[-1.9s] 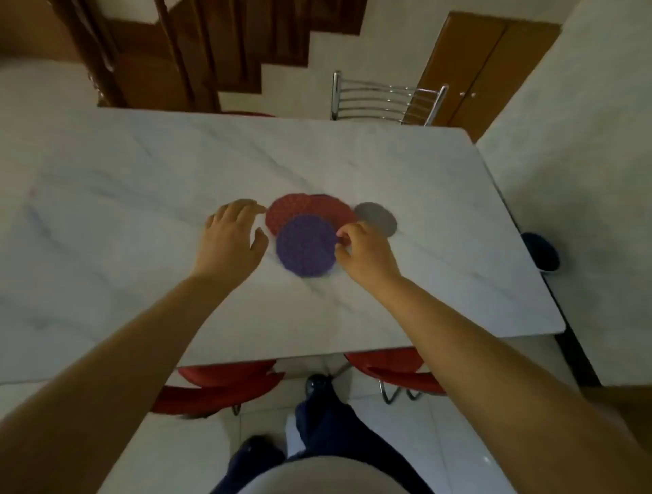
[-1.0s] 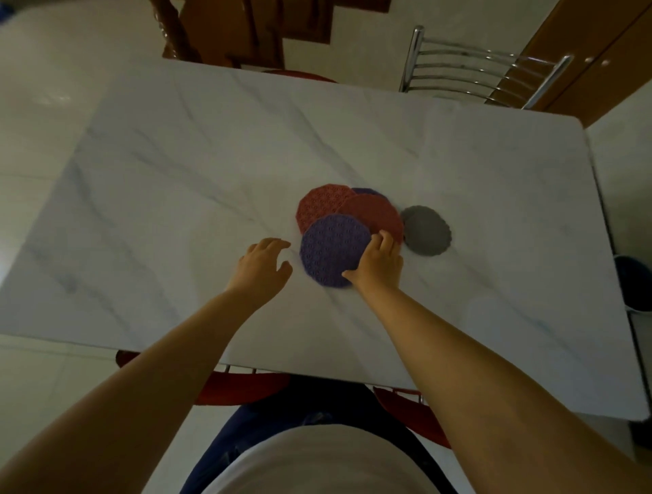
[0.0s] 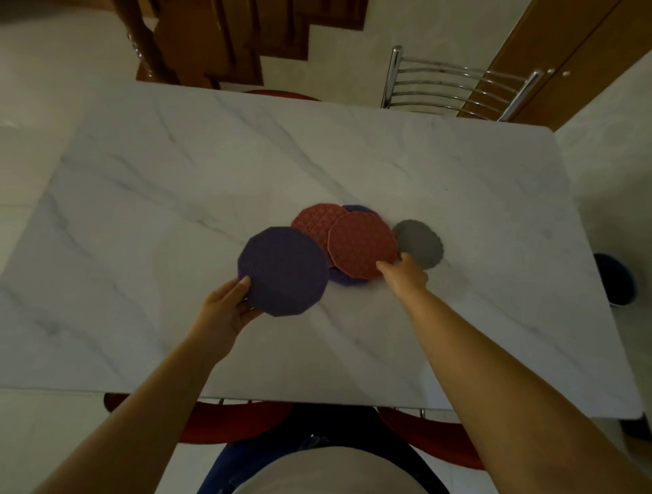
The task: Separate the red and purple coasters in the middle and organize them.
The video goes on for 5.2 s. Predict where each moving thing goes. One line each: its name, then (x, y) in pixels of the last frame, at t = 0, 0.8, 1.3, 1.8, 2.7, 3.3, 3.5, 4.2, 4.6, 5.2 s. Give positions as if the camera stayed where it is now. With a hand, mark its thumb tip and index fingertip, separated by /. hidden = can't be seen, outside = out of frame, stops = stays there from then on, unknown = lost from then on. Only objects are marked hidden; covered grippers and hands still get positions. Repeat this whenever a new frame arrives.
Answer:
purple patterned coaster: (283, 271) (297, 278) (296, 262) hidden hidden hidden hidden hidden hidden hidden
red patterned coaster: (362, 244) (366, 226) (342, 273) (345, 278) (289, 276) (299, 278) (293, 277) (297, 275) (310, 287) hidden
red patterned coaster: (317, 224) (317, 224) (317, 224) (317, 224) (317, 224) (317, 224) (321, 227) (350, 225) (362, 257) (351, 286)
small gray scalloped coaster: hidden hidden (370, 231) (370, 231) (366, 241) (441, 248) (433, 252) stops
left hand: (247, 280)/(260, 276) (264, 288)/(278, 283) (295, 280)/(315, 278) (308, 297)/(312, 281) (256, 304)/(258, 285) (265, 303)/(269, 285) (262, 302)/(263, 284) (263, 302)/(266, 283) (298, 296)/(302, 279) (304, 301)/(317, 286)
right hand: (378, 260)/(394, 258) (402, 232)/(401, 225) (381, 266)/(378, 260) (380, 267)/(384, 256) (368, 240)/(376, 220) (386, 233)/(398, 220) (327, 234)/(357, 212) (382, 217)/(382, 210) (401, 257)/(397, 246) (386, 286)/(390, 267)

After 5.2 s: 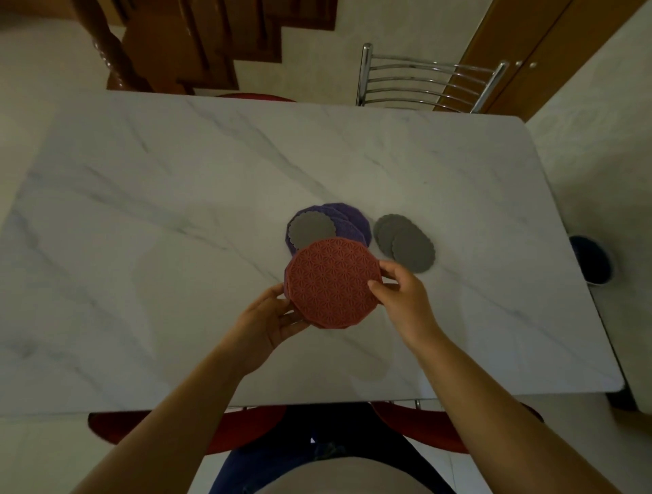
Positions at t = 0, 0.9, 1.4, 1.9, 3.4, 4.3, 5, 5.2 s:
red patterned coaster: (334, 282) (284, 278) (276, 281) (275, 284) (292, 271) (283, 270) (280, 274) (273, 279)
purple patterned coaster: (348, 232) (348, 232) (348, 232) (348, 232) (348, 232) (345, 220) (328, 259) (320, 270)
small gray scalloped coaster: (311, 228) (309, 226) (304, 226) (305, 227) (411, 237) stops
left hand: (289, 301)/(301, 285) (253, 311)/(254, 294) (245, 316)/(248, 298) (243, 318)/(247, 299) (257, 304)/(256, 288) (254, 303)/(252, 288) (283, 296)/(288, 279) (273, 295)/(286, 281)
right hand: (370, 281)/(372, 261) (318, 233)/(339, 215) (311, 241)/(336, 216) (314, 245)/(329, 220) (352, 251)/(371, 232) (371, 216)/(371, 211) (364, 248)/(363, 238) (356, 262)/(356, 249)

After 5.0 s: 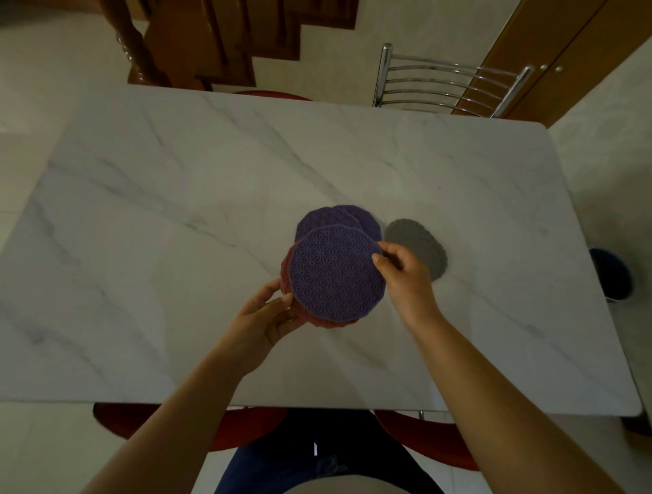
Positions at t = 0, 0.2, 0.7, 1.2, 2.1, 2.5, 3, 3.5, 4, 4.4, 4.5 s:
red patterned coaster: (286, 279) (279, 283) (320, 331) hidden hidden hidden hidden hidden hidden hidden hidden
purple patterned coaster: (336, 273) (328, 280) (316, 284) (296, 285) (302, 283) (288, 280) (283, 284) (292, 277) (281, 278) hidden hidden
purple patterned coaster: (322, 219) (322, 219) (322, 219) (322, 219) (322, 219) (323, 220) (315, 221) (357, 208) (333, 266) stops
small gray scalloped coaster: hidden (354, 241) (354, 241) (345, 250) (416, 257) (413, 262) stops
left hand: (289, 299)/(295, 282) (279, 297)/(293, 283) (276, 302)/(284, 285) (261, 309)/(269, 289) (267, 306)/(274, 286) (255, 306)/(259, 286) (251, 312)/(255, 291) (258, 303)/(264, 284) (282, 299)/(292, 279) stops
right hand: (374, 254)/(373, 243) (365, 267)/(365, 255) (352, 270)/(353, 259) (341, 260)/(370, 240) (390, 242)/(400, 228) (326, 247)/(365, 215) (325, 244)/(360, 213) (407, 203)/(408, 199) (372, 263)/(373, 256) (358, 278)/(367, 257) (359, 278)/(365, 257)

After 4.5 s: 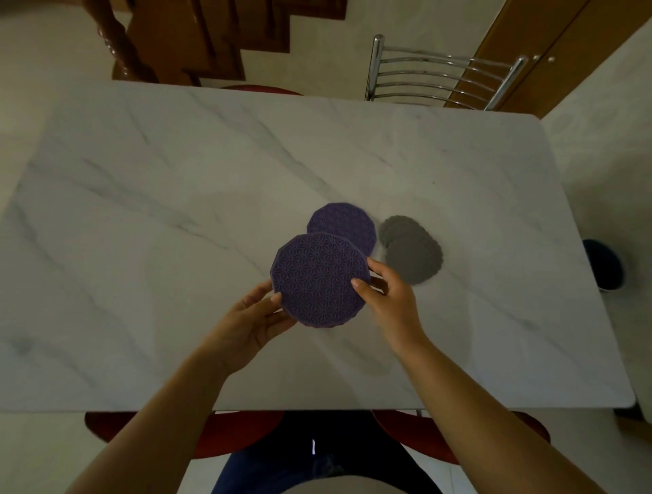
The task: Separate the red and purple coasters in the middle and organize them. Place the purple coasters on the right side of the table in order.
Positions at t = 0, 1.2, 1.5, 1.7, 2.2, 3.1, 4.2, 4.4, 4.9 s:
purple patterned coaster: (321, 279) (278, 278) (280, 288) (255, 286) hidden hidden (577, 351) (577, 332) (563, 272)
purple patterned coaster: (343, 224) (350, 235) (358, 240) (319, 285) (333, 309) (537, 342) (624, 294) (610, 259) (546, 227)
left hand: (278, 298)/(289, 279) (243, 304)/(252, 284) (248, 304)/(258, 284) (260, 307)/(274, 287) (280, 317)/(298, 302) (493, 365)/(488, 337) (506, 360)/(501, 331) (508, 346)/(508, 318) (523, 305)/(524, 284)
right hand: (354, 278)/(360, 256) (368, 216)/(372, 216) (396, 236)/(394, 230) (357, 270)/(352, 263) (372, 300)/(373, 280) (580, 334)/(575, 313) outside outside/(643, 259) (580, 222)/(575, 222)

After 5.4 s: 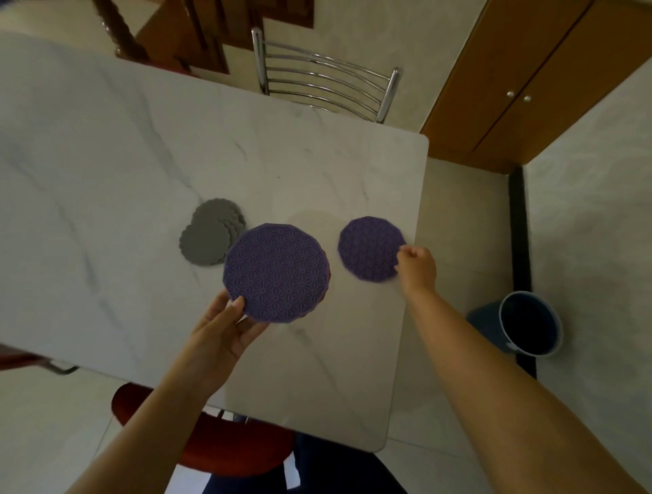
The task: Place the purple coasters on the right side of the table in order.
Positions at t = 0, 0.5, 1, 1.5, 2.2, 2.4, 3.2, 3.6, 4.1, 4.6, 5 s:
purple patterned coaster: hidden hidden hidden (92, 314) (86, 304) (84, 309) (87, 305) (6, 281) outside outside outside
purple patterned coaster: (276, 273) (228, 297) (134, 334) (136, 338) (236, 326) (235, 327) (225, 330) stops
left hand: (239, 301)/(248, 279) (179, 322)/(195, 295) (77, 357)/(107, 329) (50, 356)/(91, 333) outside/(25, 321) outside/(21, 327) outside/(32, 320) outside outside outside outside
right hand: (402, 254)/(399, 252) (254, 291)/(265, 274) (156, 336)/(182, 304) (175, 330)/(188, 330) (258, 331)/(268, 332) (257, 335)/(262, 346) (163, 301)/(192, 275) outside/(51, 246) outside outside outside

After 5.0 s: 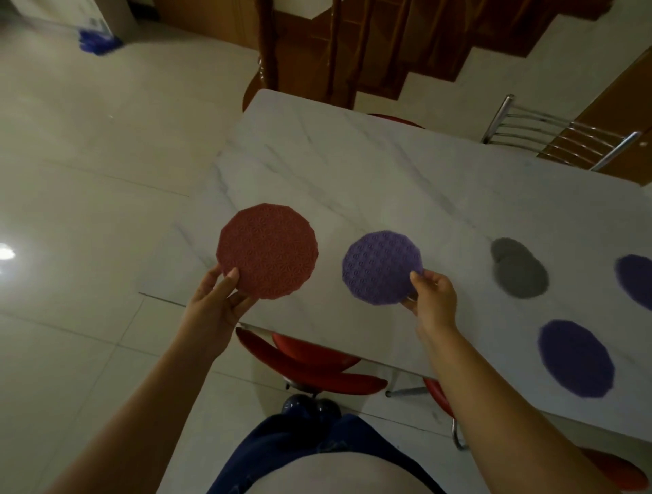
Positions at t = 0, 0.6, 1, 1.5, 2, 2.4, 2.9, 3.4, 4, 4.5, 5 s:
red patterned coaster: hidden hidden hidden hidden hidden hidden hidden hidden (264, 88) (272, 101) (269, 100)
red patterned coaster: (268, 251) (269, 262) (281, 263) (260, 246) (196, 217) (188, 193) (178, 152) (212, 152) (247, 120) (240, 179) (245, 181)
purple patterned coaster: (382, 267) (345, 289) stops
left hand: (235, 274)/(239, 261) (238, 285)/(240, 273) (249, 287)/(253, 275) (225, 262)/(234, 249) (156, 215)/(172, 208) (152, 190)/(165, 185) (157, 135)/(174, 138) (199, 131)/(217, 142) (253, 76)/(268, 95) (265, 80)/(278, 91) (264, 79)/(276, 91)
right hand: (413, 272)/(416, 272) (372, 292)/(378, 291) (377, 299)/(377, 287) (312, 239)/(308, 232) (229, 221)/(250, 209) (220, 203)/(234, 193) (193, 173)/(205, 168) (225, 171)/(228, 174) (234, 133)/(238, 140) (223, 187)/(227, 196) (233, 192)/(233, 201)

